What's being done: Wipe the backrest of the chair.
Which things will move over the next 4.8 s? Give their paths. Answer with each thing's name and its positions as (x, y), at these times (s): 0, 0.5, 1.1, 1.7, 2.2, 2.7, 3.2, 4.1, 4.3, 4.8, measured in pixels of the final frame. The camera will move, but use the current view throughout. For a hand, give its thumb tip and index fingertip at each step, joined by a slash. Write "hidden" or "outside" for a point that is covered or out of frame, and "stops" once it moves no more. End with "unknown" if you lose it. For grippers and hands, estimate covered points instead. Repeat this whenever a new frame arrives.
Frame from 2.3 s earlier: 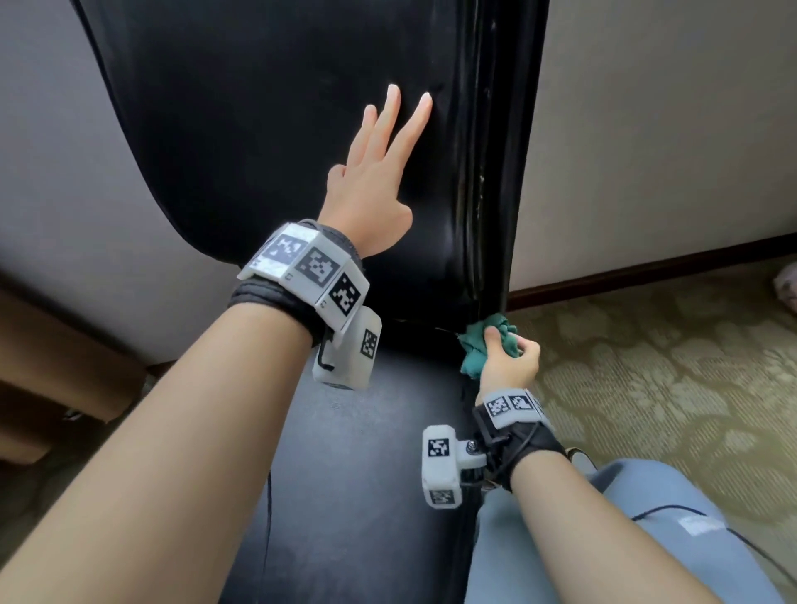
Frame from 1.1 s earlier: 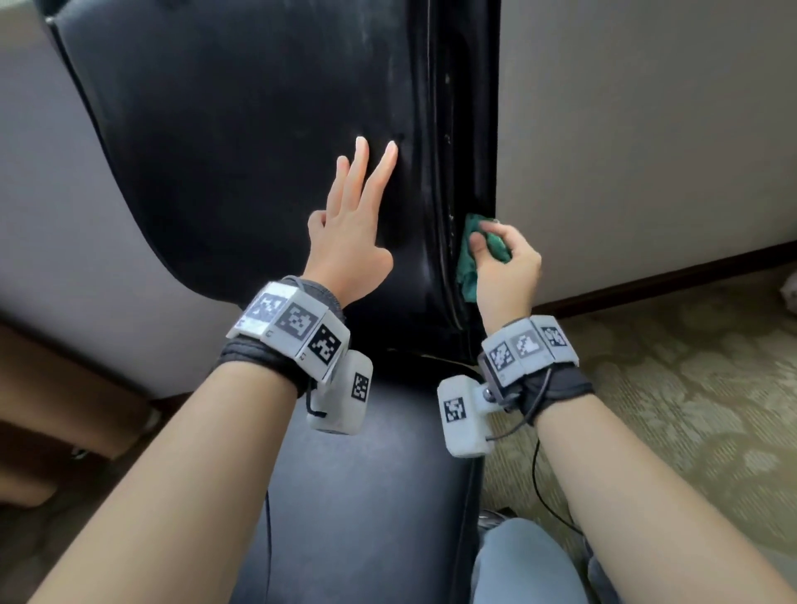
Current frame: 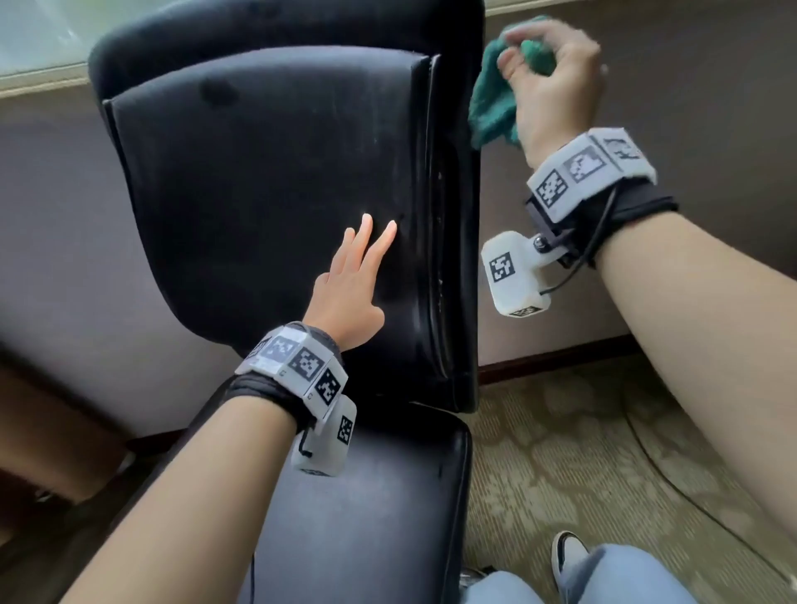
teal cleaning rag: (499, 90) (480, 230) (456, 252) (314, 296) (328, 317) (257, 371) (297, 340) outside hidden hidden
left hand: (359, 308)/(390, 221) (362, 306)/(387, 221) (343, 288)/(372, 212) (289, 285)/(300, 294) (201, 282)/(210, 296) (257, 252)/(274, 276) (276, 347)/(280, 325) unknown
right hand: (501, 48)/(501, 37) (476, 209)/(483, 206) (459, 218)/(464, 214) (315, 273)/(311, 226) (400, 288)/(375, 259) (288, 311)/(292, 239) (305, 251)/(307, 264) outside unknown

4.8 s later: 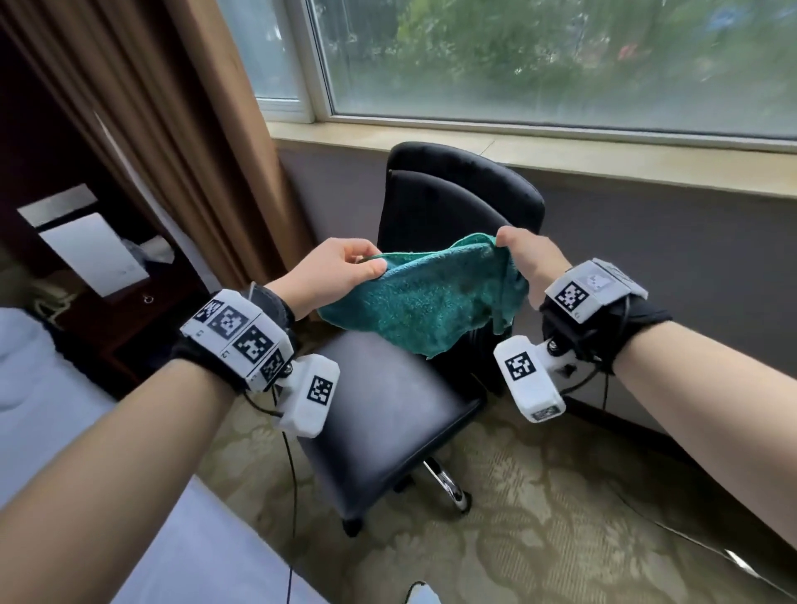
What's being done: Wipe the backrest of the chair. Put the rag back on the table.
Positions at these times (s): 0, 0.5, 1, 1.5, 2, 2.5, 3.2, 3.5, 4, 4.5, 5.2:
teal cleaning rag: (427, 294) (411, 413) outside hidden hidden hidden hidden hidden hidden hidden hidden
left hand: (386, 261)/(387, 271) (352, 355)/(356, 372) outside unknown
right hand: (493, 238)/(492, 250) (503, 381)/(496, 384) outside unknown

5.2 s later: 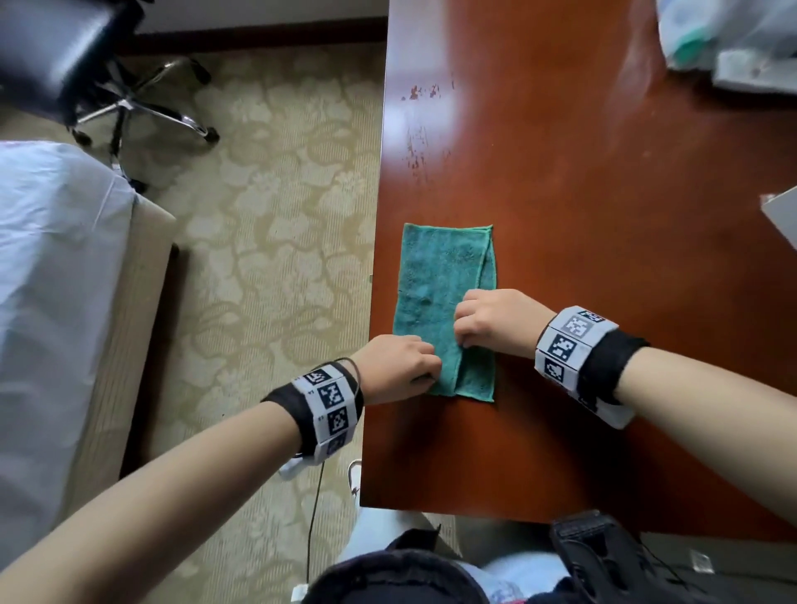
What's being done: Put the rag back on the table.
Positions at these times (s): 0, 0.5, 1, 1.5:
teal cleaning rag: (443, 309) (458, 308) (465, 319) (462, 303)
left hand: (430, 385)/(419, 388) (475, 388)/(465, 384) (418, 242)/(404, 236) (401, 236)/(400, 236)
right hand: (462, 348)/(475, 354) (486, 340)/(492, 347) (473, 245)/(474, 220) (476, 233)/(474, 226)

